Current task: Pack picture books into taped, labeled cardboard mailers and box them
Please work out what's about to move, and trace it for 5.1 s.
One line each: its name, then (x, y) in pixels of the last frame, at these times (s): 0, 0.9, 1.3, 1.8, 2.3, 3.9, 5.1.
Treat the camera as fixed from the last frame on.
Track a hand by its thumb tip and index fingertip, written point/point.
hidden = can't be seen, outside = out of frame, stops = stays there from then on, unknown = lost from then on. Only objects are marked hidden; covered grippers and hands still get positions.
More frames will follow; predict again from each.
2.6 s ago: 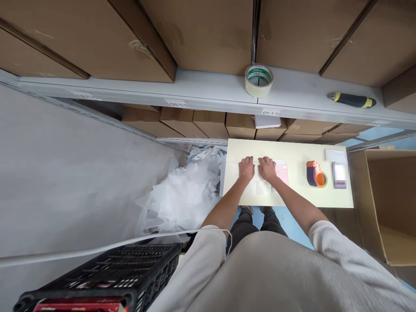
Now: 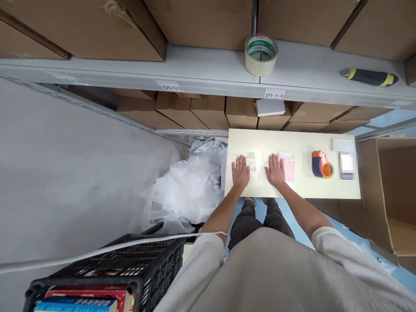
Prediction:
pink packet in clear sleeve: (286, 166) (286, 166) (286, 166) (286, 166) (286, 166) (282, 168) (259, 162)
translucent plastic wrapper: (242, 162) (237, 179) (206, 170) (151, 199) hidden hidden hidden
left hand: (248, 167)/(245, 156) (234, 172)/(235, 169) (196, 175)/(201, 171) (148, 203)/(152, 195) (185, 187)/(183, 177) (274, 173)/(277, 168) (251, 168)/(253, 161)
right hand: (266, 167)/(269, 156) (243, 173)/(236, 171) (225, 169)/(217, 163) (214, 176)/(207, 174) (223, 172)/(218, 170) (290, 163)/(290, 161) (266, 166)/(265, 165)

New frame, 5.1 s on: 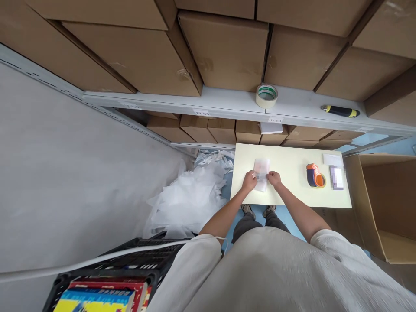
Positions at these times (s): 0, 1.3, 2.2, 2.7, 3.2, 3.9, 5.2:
pink packet in clear sleeve: (261, 172) (242, 158) stops
left hand: (254, 178)/(256, 171) (243, 176)/(246, 167) (249, 203)/(247, 191) (216, 291)/(207, 277) outside unknown
right hand: (267, 176)/(266, 176) (256, 166)/(256, 164) (259, 186)/(257, 185) (218, 259)/(214, 259) outside outside outside

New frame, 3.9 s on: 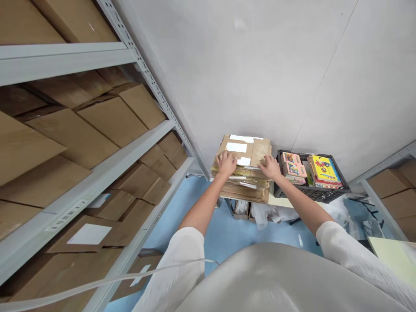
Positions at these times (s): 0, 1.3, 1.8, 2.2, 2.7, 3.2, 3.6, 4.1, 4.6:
cardboard mailer with white labels: (244, 151) (275, 150) (356, 187) outside outside outside outside outside outside
left hand: (235, 159)/(234, 154) (258, 159)/(258, 154) (331, 184)/(336, 181) (400, 238)/(408, 239) outside (409, 263)/outside outside outside outside
right hand: (259, 164)/(262, 158) (296, 166)/(297, 161) (376, 216)/(377, 211) outside outside outside outside outside outside

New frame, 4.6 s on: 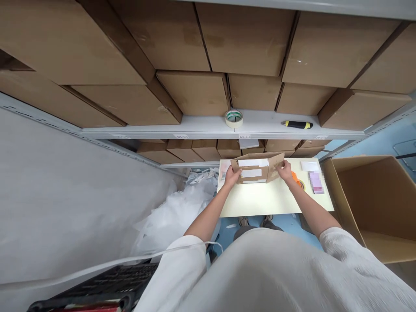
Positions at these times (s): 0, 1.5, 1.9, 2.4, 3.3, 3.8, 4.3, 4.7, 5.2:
cardboard mailer with white labels: (257, 169) (261, 172) (261, 170) (260, 168) (259, 180) stops
orange and blue tape dispenser: (297, 181) (297, 181) (297, 181) (297, 181) (297, 181) (297, 181) (293, 182) (293, 182) (282, 165)
left hand: (241, 170)/(238, 166) (246, 169)/(241, 162) (248, 165)/(244, 159) (249, 162)/(245, 156) (249, 174)/(244, 166) (267, 183)/(269, 176) (264, 183)/(266, 176) stops
right hand: (277, 167)/(280, 162) (276, 165)/(274, 163) (273, 170)/(274, 162) (275, 167)/(275, 159) (274, 177)/(272, 168) (278, 177)/(278, 171) (292, 189)/(293, 186) (293, 189)/(293, 184) (293, 167)/(289, 164)

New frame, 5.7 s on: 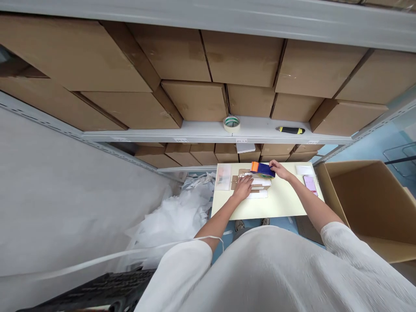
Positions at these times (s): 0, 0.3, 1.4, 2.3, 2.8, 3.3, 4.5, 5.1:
orange and blue tape dispenser: (263, 170) (263, 170) (264, 171) (257, 173) (254, 173) (254, 173) (260, 175) (291, 176)
left hand: (251, 186)/(255, 181) (250, 186)/(255, 180) (252, 174)/(249, 167) (232, 177)/(226, 173) (234, 178)/(230, 174) (237, 178)/(234, 173) (247, 186)/(247, 169) (247, 187)/(248, 171)
right hand: (270, 170)/(271, 167) (268, 178)/(271, 169) (271, 180)/(268, 168) (269, 179)/(261, 171) (266, 177)/(257, 166) (267, 178)/(257, 167) (272, 178)/(267, 174) (300, 181)/(296, 176)

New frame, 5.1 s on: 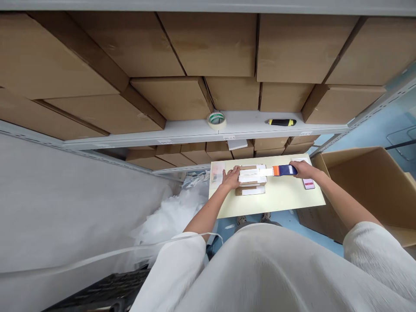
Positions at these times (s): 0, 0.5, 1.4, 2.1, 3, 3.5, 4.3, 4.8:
orange and blue tape dispenser: (285, 171) (285, 172) (275, 170) (286, 175) (288, 177) stops
left hand: (241, 184)/(242, 168) (241, 184)/(241, 168) (240, 184)/(242, 168) (240, 185)/(242, 169) (242, 182)/(238, 166) (239, 174)/(237, 169) (240, 183)/(237, 175) (240, 177)/(236, 169)
right hand: (295, 175)/(291, 170) (294, 176)/(290, 170) (278, 174)/(276, 168) (291, 172)/(289, 174) (280, 177)/(280, 174) (262, 172)/(264, 166) (267, 180)/(270, 175) (266, 172)/(268, 168)

